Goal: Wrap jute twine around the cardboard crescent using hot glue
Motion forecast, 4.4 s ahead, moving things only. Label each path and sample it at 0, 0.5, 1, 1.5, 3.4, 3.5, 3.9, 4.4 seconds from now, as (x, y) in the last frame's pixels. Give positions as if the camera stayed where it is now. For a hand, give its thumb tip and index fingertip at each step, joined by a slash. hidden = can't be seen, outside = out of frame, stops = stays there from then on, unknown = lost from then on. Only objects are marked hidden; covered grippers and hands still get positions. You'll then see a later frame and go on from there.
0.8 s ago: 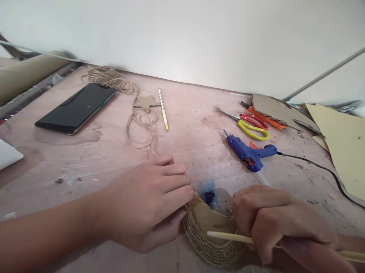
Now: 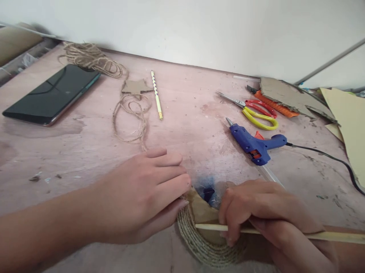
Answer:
twine-wrapped cardboard crescent: (208, 234) (206, 234) (205, 234) (205, 232) (210, 205) (211, 206) (206, 205) (203, 205)
thin wooden stick: (274, 233) (271, 231) (272, 235) (271, 232) (285, 222) (281, 210) (279, 202) (277, 220)
left hand: (187, 195)/(178, 205) (187, 194)/(178, 203) (191, 192)/(179, 198) (194, 191)/(180, 197) (186, 186)/(177, 188) (186, 185)/(174, 190) (186, 193)/(172, 198) (184, 191)/(172, 197)
right hand: (248, 217)/(235, 255) (239, 218)/(237, 257) (237, 227)/(239, 263) (236, 220)/(235, 257) (243, 225)/(254, 223) (246, 221)/(244, 215) (227, 212)/(218, 220) (213, 225)/(215, 236)

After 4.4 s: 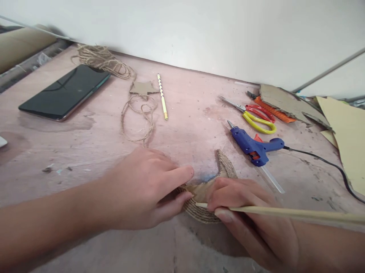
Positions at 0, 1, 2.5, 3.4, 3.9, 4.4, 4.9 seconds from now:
twine-wrapped cardboard crescent: (205, 200) (205, 201) (208, 200) (206, 199) (205, 199) (210, 196) (211, 190)
thin wooden stick: (274, 212) (273, 211) (281, 215) (281, 214) (280, 208) (284, 229) (267, 240)
left hand: (187, 187)/(175, 192) (184, 188)/(174, 193) (188, 189)/(175, 195) (188, 189)/(175, 196) (188, 188)/(175, 195) (186, 197)/(192, 194) (187, 195)/(190, 208)
right hand: (215, 217)/(217, 226) (218, 217)/(218, 226) (223, 216)/(225, 229) (223, 213)/(226, 227) (224, 212)/(225, 223) (233, 231)/(226, 233) (227, 228)/(219, 234)

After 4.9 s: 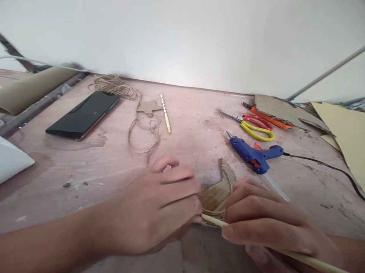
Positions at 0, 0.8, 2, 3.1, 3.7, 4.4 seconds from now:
twine-wrapped cardboard crescent: (216, 199) (206, 201) (200, 219) (194, 218) (199, 218) (199, 218)
thin wooden stick: (271, 246) (272, 233) (260, 244) (257, 249) (255, 241) (245, 239)
loose jute twine: (144, 136) (141, 137) (145, 135) (151, 138) (146, 134) (144, 134)
left hand: (193, 204)/(197, 217) (200, 203)/(182, 219) (178, 223)/(180, 231) (182, 140)/(175, 128) (194, 196)/(197, 215) (188, 194)/(184, 214)
right hand: (233, 236)/(225, 241) (228, 216)/(212, 219) (224, 223)/(211, 230) (229, 230)/(215, 242) (234, 233)/(221, 237) (228, 239)/(214, 237)

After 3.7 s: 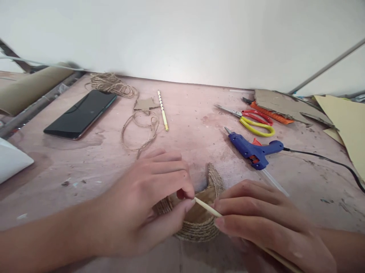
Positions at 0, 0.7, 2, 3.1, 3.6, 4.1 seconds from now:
twine-wrapped cardboard crescent: (195, 215) (196, 216) (194, 217) (202, 196) (207, 182) (199, 158)
thin wooden stick: (248, 237) (239, 236) (257, 245) (202, 96) stops
scissors with red and yellow handles: (248, 120) (248, 120) (248, 120) (247, 120) (248, 119) (258, 169)
left hand: (189, 193)/(192, 213) (184, 192)/(179, 212) (201, 207)/(193, 217) (187, 226)/(173, 192) (188, 196)/(190, 179) (191, 178)/(183, 163)
right hand: (229, 230)/(216, 234) (223, 236)/(209, 234) (232, 230)/(217, 238) (254, 104)/(256, 101) (252, 116)/(260, 122) (248, 184)/(258, 167)

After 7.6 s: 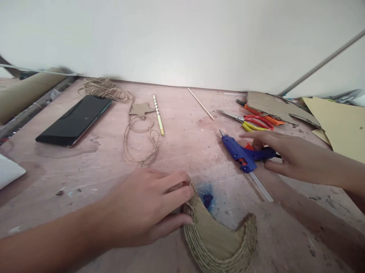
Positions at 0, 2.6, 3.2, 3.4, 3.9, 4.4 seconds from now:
twine-wrapped cardboard crescent: (217, 244) (194, 235) (194, 235) (196, 235) (203, 237) (212, 242)
blue hot glue gun: (243, 154) (259, 218) (266, 217) (272, 205) (241, 148) (234, 152)
left hand: (195, 217)/(195, 198) (189, 207)/(180, 216) (186, 204)/(180, 216) (188, 201)/(177, 214) (172, 190)/(172, 205) (174, 226)/(177, 228)
right hand: (263, 152)/(242, 140) (260, 226)/(250, 212) (253, 217)/(256, 210) (255, 203)/(259, 198) (250, 155)/(240, 144) (249, 154)/(235, 147)

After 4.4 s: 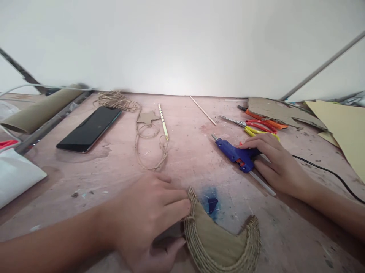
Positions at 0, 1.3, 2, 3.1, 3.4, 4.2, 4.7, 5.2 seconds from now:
twine-wrapped cardboard crescent: (218, 246) (209, 211) (207, 217) (209, 226) (208, 226) stops
thin wooden stick: (203, 111) (196, 109) (261, 196) (246, 205) stops
left hand: (180, 229)/(182, 230) (174, 206)/(173, 210) (183, 204)/(176, 214) (187, 202)/(179, 214) (185, 202)/(178, 215) (186, 202)/(180, 216) (182, 198)/(182, 213) (182, 197)/(179, 214)
right hand: (253, 158)/(238, 151) (199, 115)/(204, 113) (228, 197)/(208, 211) (232, 212)/(233, 246) (229, 208)/(229, 244) (229, 207)/(217, 234) (226, 211)/(218, 236) (228, 208)/(218, 233)

